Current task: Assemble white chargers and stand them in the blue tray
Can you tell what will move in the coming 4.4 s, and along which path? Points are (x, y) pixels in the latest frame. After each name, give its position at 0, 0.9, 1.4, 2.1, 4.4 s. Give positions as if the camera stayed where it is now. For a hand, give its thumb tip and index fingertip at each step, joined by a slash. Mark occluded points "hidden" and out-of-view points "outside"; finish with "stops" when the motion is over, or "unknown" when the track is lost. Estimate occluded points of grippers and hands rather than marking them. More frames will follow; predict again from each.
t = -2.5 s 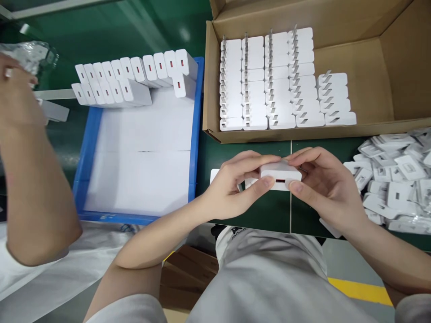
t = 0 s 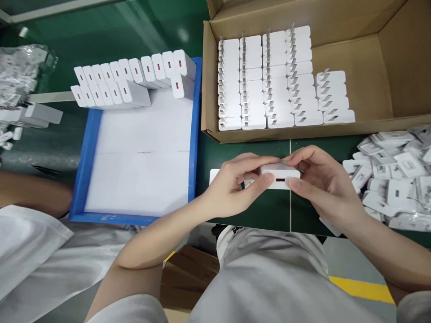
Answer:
right hand: (289, 180)/(292, 168) (286, 178)/(289, 167) (287, 178)/(287, 167) (289, 177)/(287, 164) (306, 181)/(297, 165)

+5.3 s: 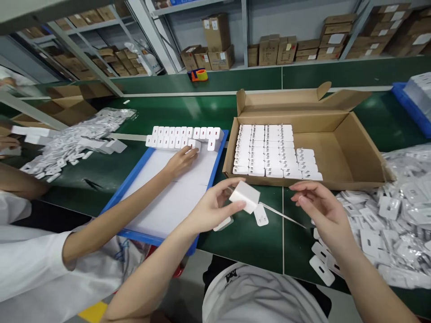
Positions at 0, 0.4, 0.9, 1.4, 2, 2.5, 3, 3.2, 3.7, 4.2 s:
white USB charger: (245, 196) (289, 199) (278, 215) (281, 214) (282, 216) (275, 227) (269, 203) (265, 197) (267, 197) (270, 200)
white slotted charger end cap: hidden hidden hidden hidden hidden hidden hidden hidden (324, 215) (314, 228)
left hand: (248, 204)/(248, 184) (277, 189)/(294, 194) (274, 199)/(285, 190) (276, 202)/(289, 202) (276, 208)/(290, 206) (281, 229)/(291, 218) (271, 197)/(283, 193) (266, 185)/(279, 187) (265, 189)/(279, 190) (267, 190)/(280, 193)
right hand: (299, 198)/(295, 190) (292, 210)/(292, 190) (283, 230)/(289, 207) (282, 218)/(277, 206) (284, 223)/(285, 205) (282, 230)/(282, 207) (300, 206)/(303, 185) (308, 216)/(307, 209) (313, 212)/(316, 216) (309, 225)/(313, 226)

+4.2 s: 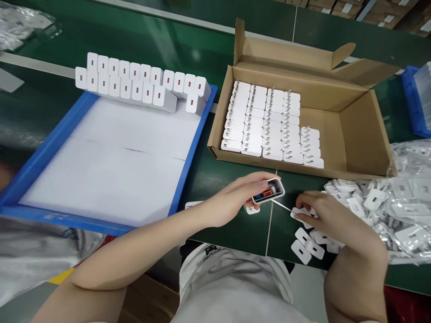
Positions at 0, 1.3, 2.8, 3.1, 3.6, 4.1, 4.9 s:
white USB charger: (268, 190) (264, 207) (280, 205) (291, 203) (290, 203) (290, 205) (167, 109)
white slotted charger end cap: (302, 215) (288, 212) (280, 211) (290, 209) (288, 208) (288, 208) (171, 108)
left hand: (271, 181)/(283, 183) (273, 182)/(288, 198) (278, 200)/(284, 195) (282, 213)/(292, 188) (280, 206)/(296, 192) (278, 207)/(295, 194) (159, 108)/(168, 112)
right hand: (297, 212)/(300, 213) (289, 222)/(296, 209) (278, 213)/(276, 196) (290, 209)/(288, 190) (287, 208)/(284, 194) (286, 207)/(284, 193) (297, 219)/(302, 190)

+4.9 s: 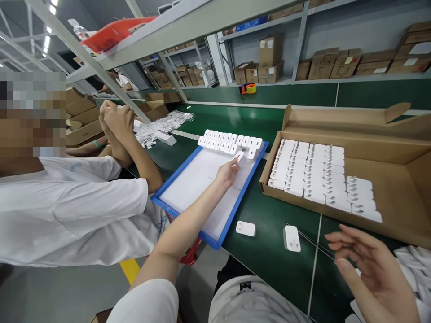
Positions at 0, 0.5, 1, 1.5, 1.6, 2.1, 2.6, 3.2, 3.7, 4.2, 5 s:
white USB charger: (239, 156) (243, 155) (248, 153) stops
white USB charger: (246, 229) (246, 229) (246, 229) (297, 240) (315, 245) (315, 242) (314, 245) (312, 244) (317, 248) (312, 247) (326, 239)
right hand: (337, 258)/(342, 230) (335, 256)/(336, 235) (334, 254)/(332, 240) (324, 265)/(328, 231) (323, 270)/(330, 232) (319, 252)/(320, 223) (321, 255)/(321, 234) (320, 254)/(318, 234) (316, 253)/(316, 239) (316, 253)/(312, 240) (312, 248)/(329, 216)

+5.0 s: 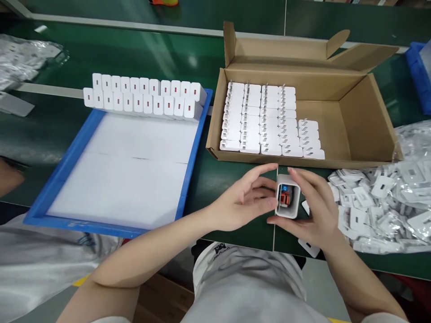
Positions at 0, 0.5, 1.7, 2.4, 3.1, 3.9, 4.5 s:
white USB charger: (288, 196) (280, 204) (257, 175) (268, 191) (270, 195) (270, 196) (264, 185)
white slotted charger end cap: hidden hidden (327, 194) (322, 188) (318, 188) (302, 182) hidden
left hand: (281, 204)/(282, 167) (283, 214)/(288, 190) (260, 168)/(273, 166) (265, 176)/(279, 177) (266, 179)/(281, 177) (268, 181)/(281, 179) (260, 170)/(275, 171)
right hand: (275, 210)/(292, 175) (284, 211)/(283, 193) (309, 196)/(311, 186) (308, 191)/(306, 178) (307, 188)/(303, 176) (314, 180)/(305, 177) (284, 192)/(275, 181)

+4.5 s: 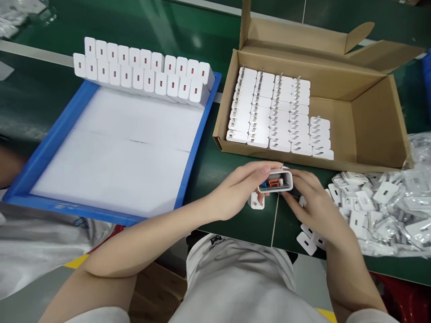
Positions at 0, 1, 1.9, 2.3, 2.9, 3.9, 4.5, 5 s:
white USB charger: (275, 181) (282, 193) (283, 195) (283, 198) (289, 197) (192, 108) (189, 114) (188, 111)
white slotted charger end cap: hidden (286, 193) (285, 198) (283, 199) (291, 202) (191, 108) (186, 112) (187, 111)
left hand: (274, 166)/(285, 167) (276, 171)/(286, 177) (283, 189)/(294, 181) (283, 192)/(298, 189) (291, 203)/(296, 182) (184, 111)/(187, 114) (186, 110)/(188, 110) (185, 109)/(186, 108)
right hand: (290, 190)/(282, 178) (291, 202)/(287, 197) (296, 201)/(298, 177) (291, 200)/(293, 182) (296, 199)/(301, 193) (300, 196)/(302, 185) (298, 195)/(298, 187) (300, 195)/(296, 187)

